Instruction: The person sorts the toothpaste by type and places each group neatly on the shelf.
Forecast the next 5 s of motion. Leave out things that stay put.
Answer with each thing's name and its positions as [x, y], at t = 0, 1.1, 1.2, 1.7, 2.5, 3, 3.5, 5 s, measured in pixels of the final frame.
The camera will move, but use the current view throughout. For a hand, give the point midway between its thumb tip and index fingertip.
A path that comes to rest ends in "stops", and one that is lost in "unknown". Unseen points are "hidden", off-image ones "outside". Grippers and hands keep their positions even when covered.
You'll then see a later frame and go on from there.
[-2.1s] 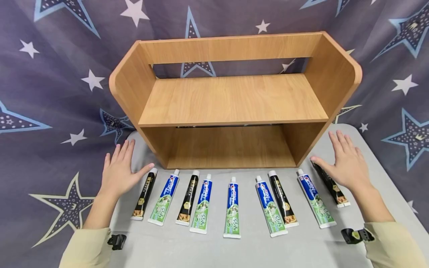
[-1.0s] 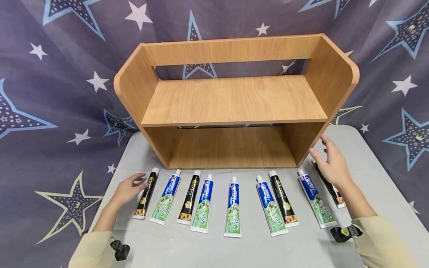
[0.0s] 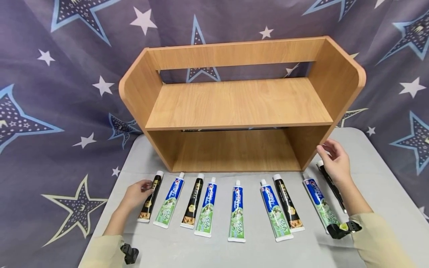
black toothpaste tube: [150, 198] [152, 198] [153, 198] [153, 199] [156, 195] [159, 193] [170, 180] [186, 119]
left hand: [149, 186] [151, 190] [151, 190] [152, 192] [155, 189] [160, 185] [169, 172] [185, 112]

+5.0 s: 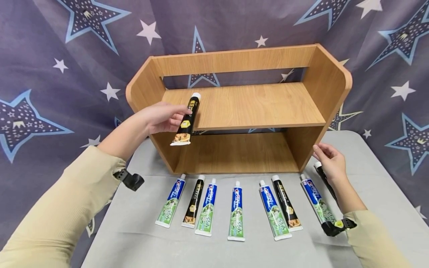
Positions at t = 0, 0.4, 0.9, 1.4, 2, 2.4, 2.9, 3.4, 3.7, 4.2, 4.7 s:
black toothpaste tube: [188, 120] [187, 107] [189, 103] [190, 107] [189, 107] [186, 108] stops
left hand: [186, 114] [185, 104] [187, 101] [183, 101] [183, 101] [181, 102] [178, 101] [178, 106] [174, 116] [168, 137] [166, 161]

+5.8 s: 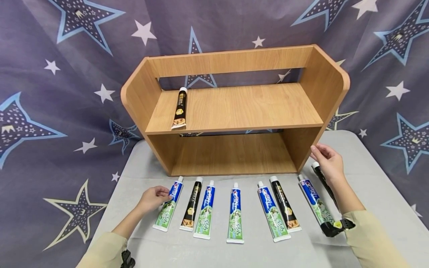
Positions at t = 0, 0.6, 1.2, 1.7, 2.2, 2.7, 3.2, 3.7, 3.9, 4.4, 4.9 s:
blue and green toothpaste tube: [169, 205] [169, 204] [172, 204] [176, 196] [183, 184] [190, 169] [193, 154] stops
left hand: [166, 196] [167, 200] [170, 201] [174, 192] [182, 180] [187, 167] [190, 151] [188, 150] [184, 149] [183, 147] [184, 152]

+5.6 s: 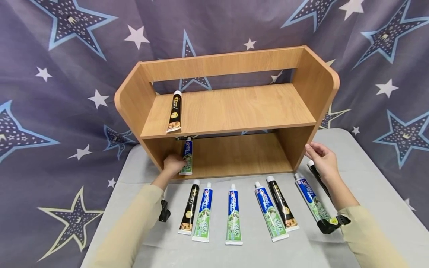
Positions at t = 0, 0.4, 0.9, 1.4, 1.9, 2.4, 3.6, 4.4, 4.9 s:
black toothpaste tube: [189, 208] [189, 208] [189, 208] [189, 208] [191, 208] [191, 209] [188, 196] [202, 184] [204, 177]
left hand: [180, 165] [182, 171] [183, 187] [187, 199] [189, 201] [188, 202] [187, 188] [199, 176] [202, 167]

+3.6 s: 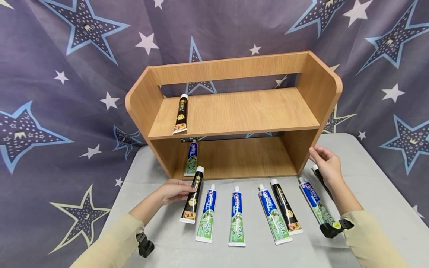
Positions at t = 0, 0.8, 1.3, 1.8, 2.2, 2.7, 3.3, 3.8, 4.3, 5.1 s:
black toothpaste tube: [192, 196] [206, 184] [209, 177] [211, 156] [213, 132] [213, 109] stops
left hand: [191, 189] [203, 176] [206, 167] [208, 148] [208, 125] [203, 101] [200, 102] [205, 104] [202, 106] [200, 148]

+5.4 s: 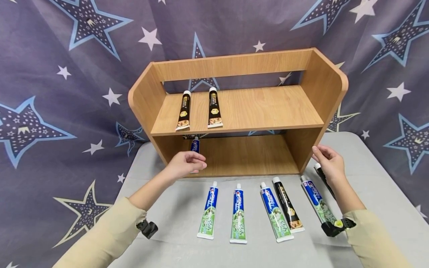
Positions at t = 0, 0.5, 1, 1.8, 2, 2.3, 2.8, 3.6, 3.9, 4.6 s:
blue and green toothpaste tube: [210, 211] [210, 211] [210, 211] [211, 210] [212, 211] [212, 211] [209, 211] [211, 189] [213, 176] [215, 157]
left hand: [201, 163] [201, 181] [205, 197] [208, 202] [209, 203] [209, 205] [207, 204] [209, 183] [210, 170] [207, 152]

